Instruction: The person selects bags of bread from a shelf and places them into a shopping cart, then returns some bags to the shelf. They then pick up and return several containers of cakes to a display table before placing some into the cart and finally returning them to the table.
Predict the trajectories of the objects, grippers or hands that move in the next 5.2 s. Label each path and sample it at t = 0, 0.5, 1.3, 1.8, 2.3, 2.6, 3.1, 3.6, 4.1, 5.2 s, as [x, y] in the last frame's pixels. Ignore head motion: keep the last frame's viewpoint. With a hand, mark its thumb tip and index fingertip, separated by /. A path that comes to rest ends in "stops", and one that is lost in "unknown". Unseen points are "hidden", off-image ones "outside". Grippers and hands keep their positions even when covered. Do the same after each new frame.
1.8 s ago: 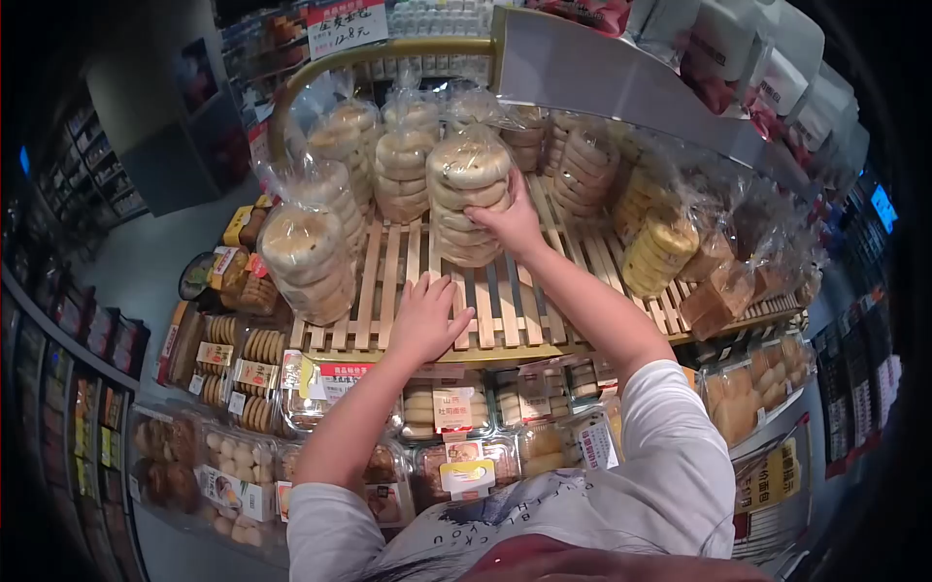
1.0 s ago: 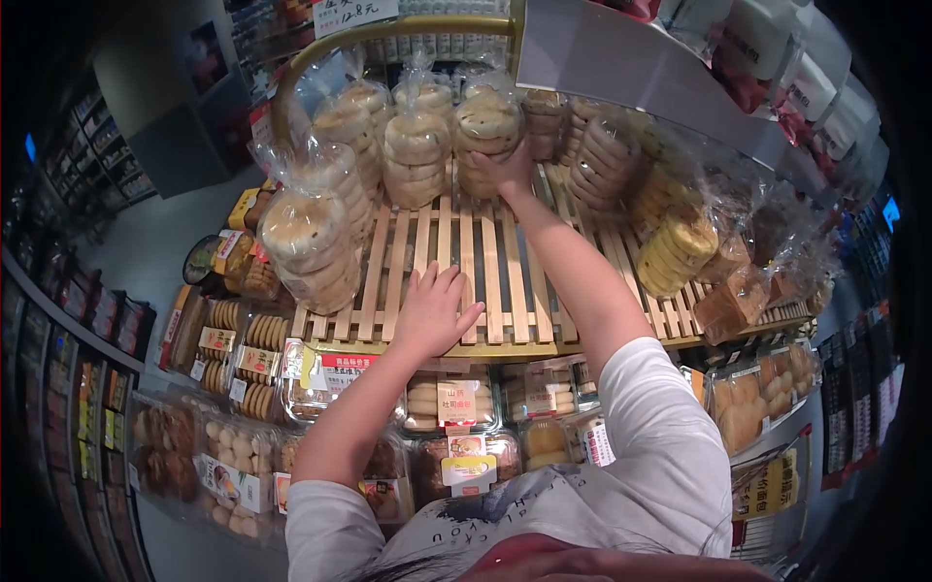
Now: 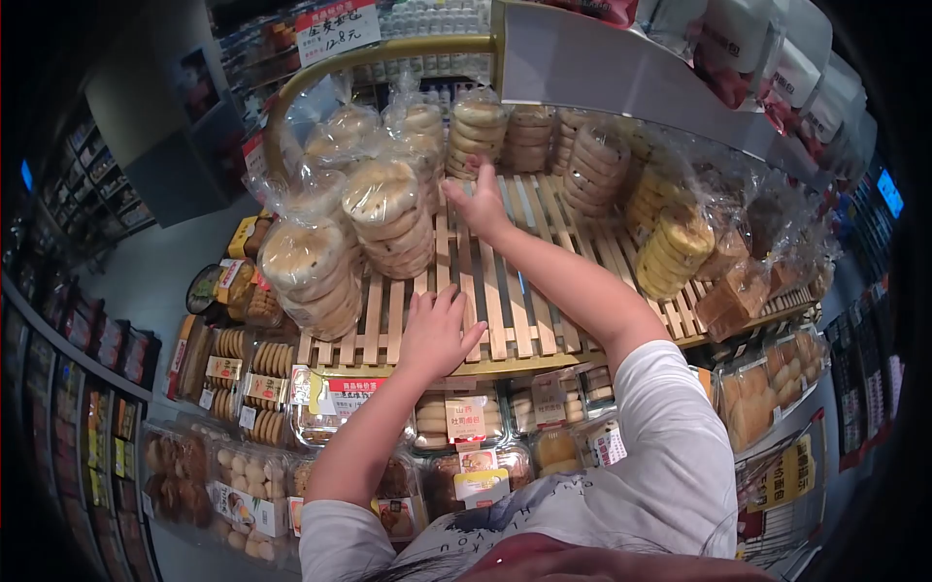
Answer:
bag of pale round flatbreads: [478, 134] [478, 130] [489, 149] [541, 256] [425, 286] [375, 267] [400, 265] stops
left hand: [477, 325]/[460, 295] [479, 325]/[461, 292] [478, 325]/[458, 294] [460, 313]/[429, 281] [385, 316]/[376, 285] [363, 350]/[311, 319] [329, 293]/[260, 288] [379, 337]/[315, 307] [482, 405]/[430, 358] [676, 578]/[687, 554]
right hand: [436, 189]/[479, 149] [456, 147]/[506, 142] [473, 151]/[504, 139] [553, 275]/[558, 239] [439, 304]/[449, 251] [381, 295]/[406, 233] [407, 299]/[425, 237] [402, 300]/[435, 237] [518, 432]/[543, 370] [735, 543]/[738, 539]

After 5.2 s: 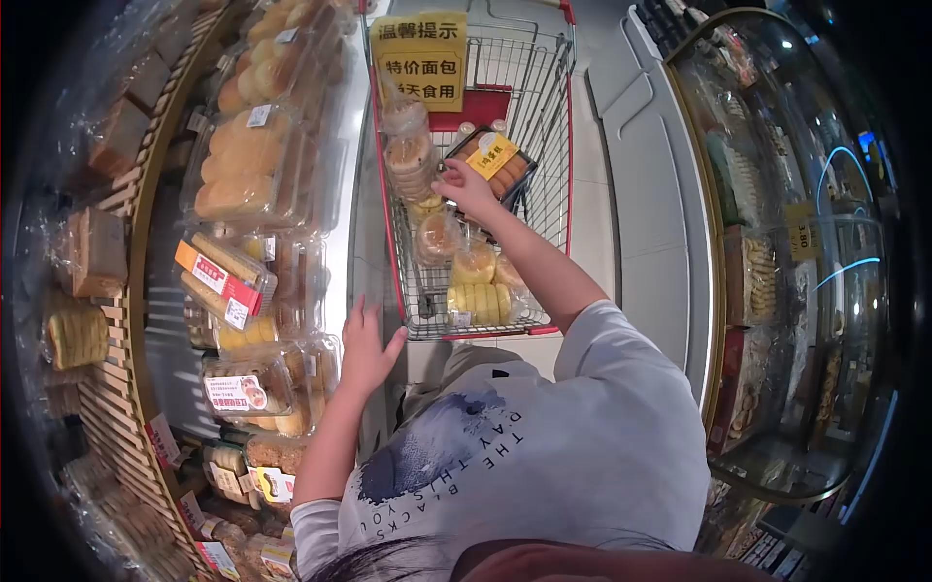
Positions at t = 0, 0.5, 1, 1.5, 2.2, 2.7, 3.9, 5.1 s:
bag of pinkish-brown round breads: [411, 164] [411, 166] [563, 194] [681, 271] [594, 294] outside [177, 374] [74, 414]
bag of pinkish-brown round breads: [403, 119] [403, 119] [403, 119] [416, 132] [285, 225] [147, 495] [66, 382] hidden
left hand: [402, 332]/[376, 304] [408, 324]/[397, 318] [422, 153]/[404, 145] [405, 100]/[395, 104] [238, 211]/[231, 201] [116, 510]/[117, 506] [48, 393]/[49, 399] [113, 457]/[113, 455]
right hand: [431, 187]/[445, 165] [404, 154]/[411, 144] [626, 161]/[609, 156] [670, 225]/[663, 219] [545, 252]/[536, 251] outside [120, 341]/[128, 362] [39, 417]/[43, 404]

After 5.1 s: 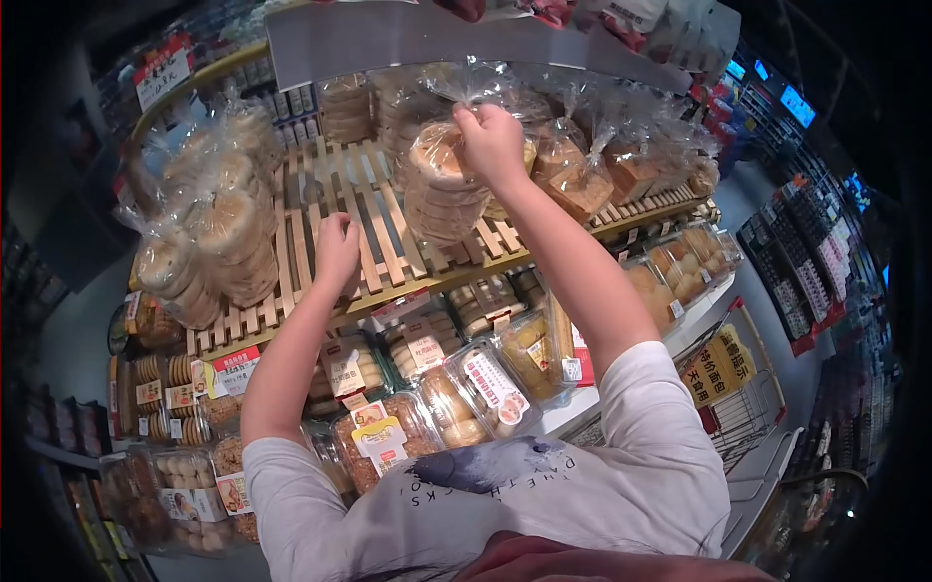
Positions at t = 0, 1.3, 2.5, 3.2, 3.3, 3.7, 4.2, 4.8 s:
bag of yellow round breads: [608, 490] [608, 490] [610, 493] [646, 481] [647, 477] [597, 496] [384, 452] [276, 404]
bag of yellow round breads: [585, 510] [585, 510] [585, 510] [584, 506] [577, 505] [576, 495] [625, 511] [696, 431]
left hand: [353, 222]/[347, 218] [582, 438]/[604, 430] [612, 485]/[605, 481] [642, 479]/[640, 471] [642, 473]/[641, 463] [567, 494]/[572, 470] [296, 413]/[319, 393] [206, 353]/[226, 341]
right hand: [456, 114]/[464, 127] [649, 520]/[653, 520] [620, 515]/[626, 512] [603, 523]/[603, 522] [594, 525]/[599, 519] [591, 513]/[595, 509] [640, 509]/[644, 509] [775, 429]/[769, 433]

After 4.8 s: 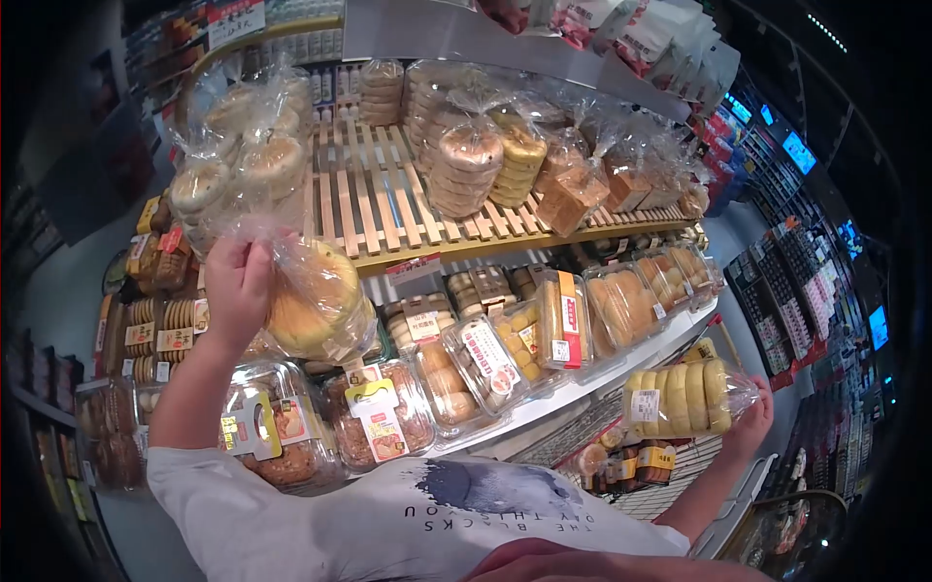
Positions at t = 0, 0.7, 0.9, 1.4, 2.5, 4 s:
bag of yellow round breads: [315, 298] [356, 182] [372, 169] [367, 164] stops
bag of yellow round breads: [679, 399] [559, 188] [536, 190] [532, 184] [529, 188] [529, 194]
left hand: [259, 239]/[280, 233] [322, 111]/[330, 116] [346, 106]/[351, 110] [346, 96]/[349, 103] [377, 115]/[343, 101] [257, 477]/[225, 430]
right hand: [753, 395]/[747, 401] [595, 143]/[597, 146] [560, 132]/[569, 140] [552, 133]/[561, 137] [550, 151]/[563, 144] [578, 251]/[604, 224]

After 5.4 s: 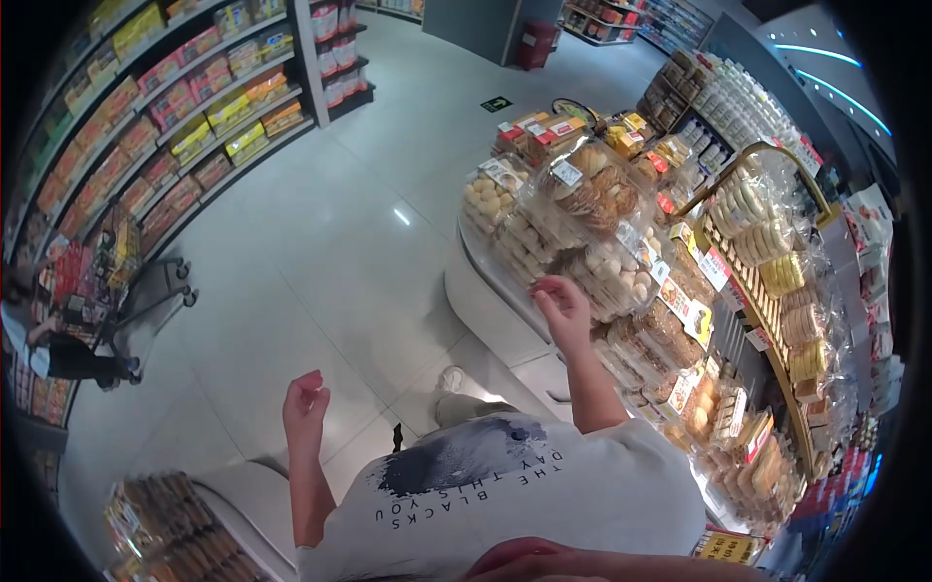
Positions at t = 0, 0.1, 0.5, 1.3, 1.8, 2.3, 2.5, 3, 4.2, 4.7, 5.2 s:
bag of browned round breads: hidden hidden hidden [658, 537] [658, 537] [658, 537] [658, 537] [658, 537] [680, 543] [760, 485] [793, 363]
bag of browned round breads: hidden hidden hidden hidden [618, 572] [618, 572] [618, 572] [618, 572] [630, 568] [711, 555] [777, 463]
left hand: [323, 389]/[318, 382] [334, 352]/[329, 348] [329, 223]/[325, 219] [452, 174]/[454, 166] [535, 364]/[543, 360] [603, 450]/[615, 444] [647, 477]/[659, 472] [671, 535]/[680, 531] [681, 543]/[686, 545] [765, 480]/[769, 478] [799, 352]/[795, 351]
right hand: [537, 293]/[540, 281] [509, 269]/[514, 257] [446, 188]/[450, 184] [470, 294]/[476, 298] [491, 489]/[493, 491] [550, 519]/[548, 518] [569, 558]/[565, 554] outside [631, 574]/[631, 575] [716, 564]/[718, 564] [795, 480]/[783, 486]

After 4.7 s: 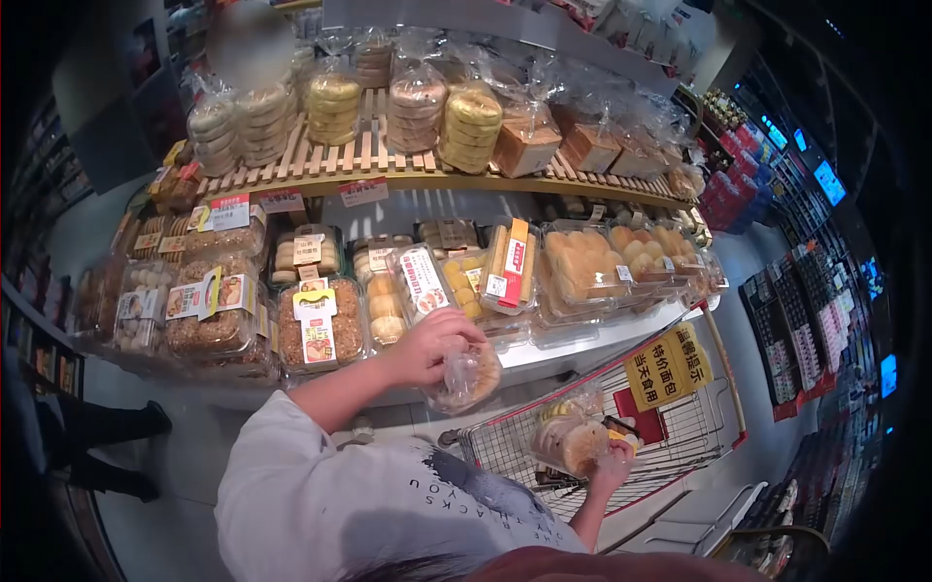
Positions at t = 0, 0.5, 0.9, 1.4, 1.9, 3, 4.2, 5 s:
bag of browned round breads: [463, 375] [288, 207] [283, 216] [299, 233] [280, 251] [241, 283] [232, 290] [241, 288]
bag of browned round breads: [578, 448] [462, 308] [409, 196] [407, 172] [468, 227] [439, 234] [323, 246] [318, 236]
left hand: [459, 363]/[466, 355] [268, 192]/[267, 198] [260, 197]/[261, 195] [278, 211]/[272, 217] [269, 236]/[261, 236] [236, 274]/[233, 273] [209, 280]/[212, 277] [227, 281]/[221, 279]
right hand: [603, 450]/[609, 446] [537, 307]/[543, 323] [474, 181]/[482, 196] [444, 174]/[448, 180] [518, 210]/[519, 218] [499, 208]/[495, 212] [360, 305]/[354, 297] [323, 96]/[359, 70]

